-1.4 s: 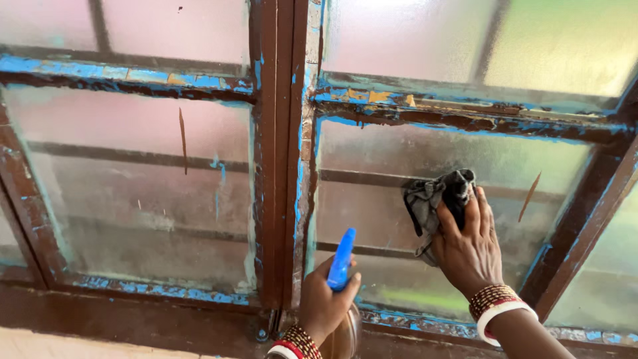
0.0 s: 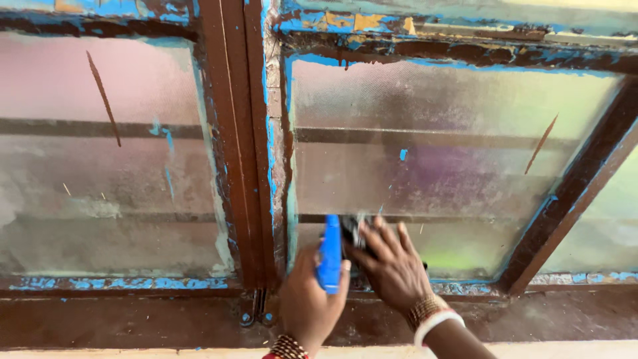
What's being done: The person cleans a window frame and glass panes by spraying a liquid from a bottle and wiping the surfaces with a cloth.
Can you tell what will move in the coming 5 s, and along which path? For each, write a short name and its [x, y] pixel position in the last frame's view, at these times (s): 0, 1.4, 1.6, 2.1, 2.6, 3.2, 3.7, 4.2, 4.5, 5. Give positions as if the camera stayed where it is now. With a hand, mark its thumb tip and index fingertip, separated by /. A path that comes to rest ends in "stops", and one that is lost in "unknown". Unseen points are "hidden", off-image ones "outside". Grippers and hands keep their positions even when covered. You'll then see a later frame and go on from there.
black and gray cloth: [364, 244] [372, 163] [443, 149] [436, 159] [467, 160] [384, 139] [541, 141] [532, 129] [523, 197] [376, 147]
left hand: [347, 258]/[328, 244] [334, 151]/[356, 108] [342, 151]/[356, 108] [343, 153]/[355, 110] [343, 153]/[355, 110] [344, 154]/[354, 111] [342, 154]/[352, 110] [343, 155]/[353, 112] [344, 154]/[354, 110] [340, 155]/[347, 115]
right hand: [369, 260]/[355, 239] [371, 188]/[376, 151] [435, 167]/[453, 138] [417, 178]/[451, 151] [453, 173]/[482, 133] [390, 156]/[410, 125] [524, 153]/[569, 130] [513, 138]/[553, 116] [515, 199]/[555, 191] [373, 169]/[393, 138]

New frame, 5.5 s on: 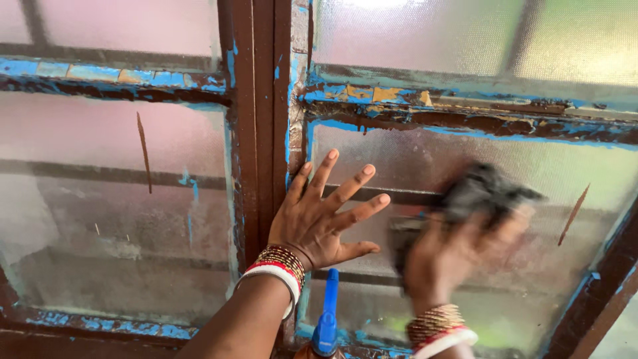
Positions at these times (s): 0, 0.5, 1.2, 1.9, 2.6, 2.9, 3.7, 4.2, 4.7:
orange spray bottle with blue nozzle: [324, 344] [324, 344] [356, 348] [526, 346] [542, 337] [546, 318] [521, 320] [517, 297] [528, 293]
black and gray cloth: [469, 209] [389, 221] [384, 225] [380, 231] [381, 233] [379, 231] [389, 249] [366, 211] [378, 263]
left hand: [373, 249]/[384, 194] [366, 249]/[391, 201] [363, 249]/[386, 198] [372, 252]/[384, 196] [367, 252]/[380, 197] [366, 245]/[381, 212] [411, 265]/[401, 232] [348, 197]/[354, 165] [323, 228]/[311, 212]
right hand: [440, 216]/[494, 197] [377, 319]/[390, 279] [333, 340]/[351, 301] [496, 334]/[508, 311] [525, 333]/[518, 281] [527, 312]/[523, 265] [507, 293]/[499, 251] [494, 288]/[482, 256] [516, 287]/[495, 249]

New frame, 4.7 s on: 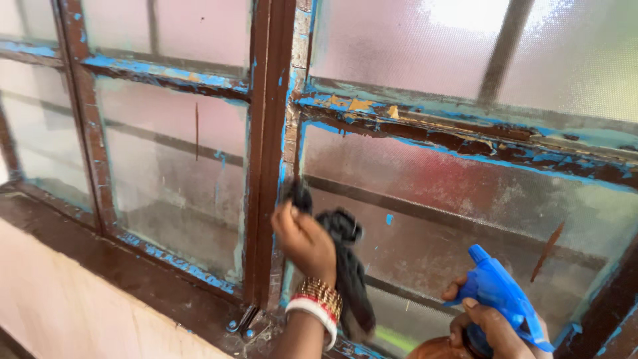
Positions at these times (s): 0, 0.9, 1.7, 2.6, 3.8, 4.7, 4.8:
orange spray bottle with blue nozzle: [483, 324] [496, 290] outside outside outside [535, 350] [519, 352]
black and gray cloth: [337, 251] [374, 233] [374, 263] [338, 185] [488, 116] [351, 264] [354, 271]
left hand: [294, 209]/[291, 196] [380, 261]/[377, 236] [379, 290]/[369, 274] [352, 195]/[331, 173] [489, 140]/[493, 104] [353, 293]/[343, 264] [358, 300]/[349, 272]
right hand: [472, 315]/[466, 275] [462, 301]/[469, 261] [519, 348]/[527, 305] [622, 321]/[614, 313] [633, 339]/[634, 309] [514, 341]/[511, 318] [506, 342]/[504, 319]

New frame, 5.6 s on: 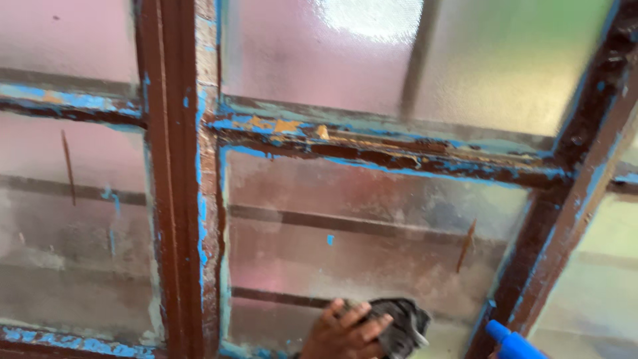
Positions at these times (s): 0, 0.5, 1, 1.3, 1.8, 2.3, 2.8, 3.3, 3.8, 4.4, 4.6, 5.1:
orange spray bottle with blue nozzle: [516, 347] [553, 358] outside [458, 358] outside [399, 354] stops
black and gray cloth: [394, 327] [513, 271] outside outside [263, 344] [296, 318] [304, 303] [272, 302] [307, 306] [308, 290] [330, 282] [321, 246]
left hand: [379, 341]/[381, 335] [490, 292]/[498, 285] outside outside outside/[260, 348] [306, 301]/[292, 288] [242, 286]/[242, 282] [251, 284]/[264, 278] [260, 291]/[287, 279] [300, 300]/[273, 227] [291, 300]/[275, 217] [293, 245]/[283, 215]
right hand: [486, 332]/[478, 310] [520, 340]/[510, 318] [504, 348]/[493, 326] [446, 353]/[433, 328] outside/[408, 330] outside/[352, 354] [377, 305]/[370, 283] [330, 338]/[338, 303] [311, 337]/[344, 290] [318, 300]/[336, 274] [331, 283]/[368, 261] [316, 259]/[318, 248]

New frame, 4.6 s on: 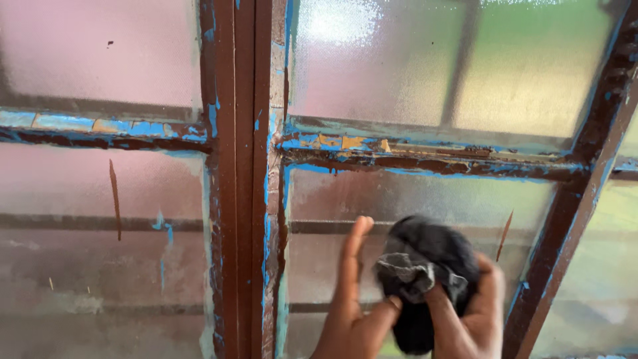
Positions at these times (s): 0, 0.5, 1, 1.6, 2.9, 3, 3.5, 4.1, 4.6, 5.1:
black and gray cloth: [424, 277] [396, 246] [454, 160] [461, 102] [583, 54] [513, 49] [394, 40] [400, 35] [344, 42] outside
left hand: [399, 298]/[367, 224] [373, 248]/[348, 222] [424, 163]/[417, 131] [377, 107]/[379, 56] [390, 70]/[374, 8] [400, 85]/[392, 21] [392, 89]/[398, 34] [434, 75]/[415, 38] [370, 64]/outside outside
right hand: [418, 278]/[442, 254] [392, 259]/[390, 249] [435, 199]/[470, 150] [430, 124]/[451, 70] [532, 47]/[595, 2] [474, 47]/outside outside/[460, 2] [551, 66]/[554, 30] [551, 70]/[553, 43] [549, 70]/[551, 43]

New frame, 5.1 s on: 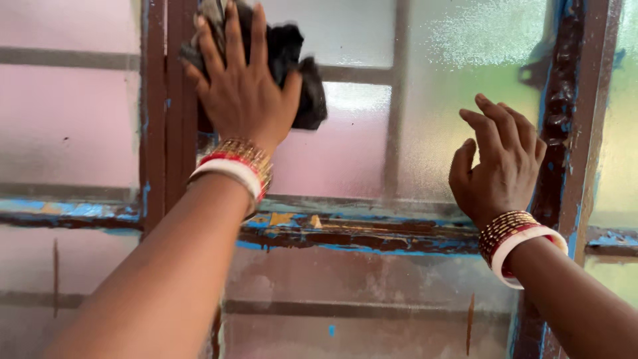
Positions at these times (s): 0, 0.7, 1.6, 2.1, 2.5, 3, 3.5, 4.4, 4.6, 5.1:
black and gray cloth: [259, 68] [250, 116] [261, 116] [394, 145] [378, 144] [363, 150] [351, 118] [453, 164] [377, 165] [512, 176]
left hand: [300, 79]/[265, 9] [288, 153]/[281, 94] [308, 147]/[293, 87] [425, 186]/[418, 113] [403, 151]/[399, 97] [350, 125]/[366, 88] [268, 79]/[250, 41] [264, 148]/[264, 96] stops
right hand: [471, 144]/[466, 119] [476, 150]/[467, 123] [478, 155]/[469, 130] [483, 144]/[475, 135] [412, 141]/[426, 84] [345, 175]/[365, 113] [304, 152]/[320, 72] [406, 174]/[436, 117] [318, 182]/[339, 134] [459, 178]/[492, 136]

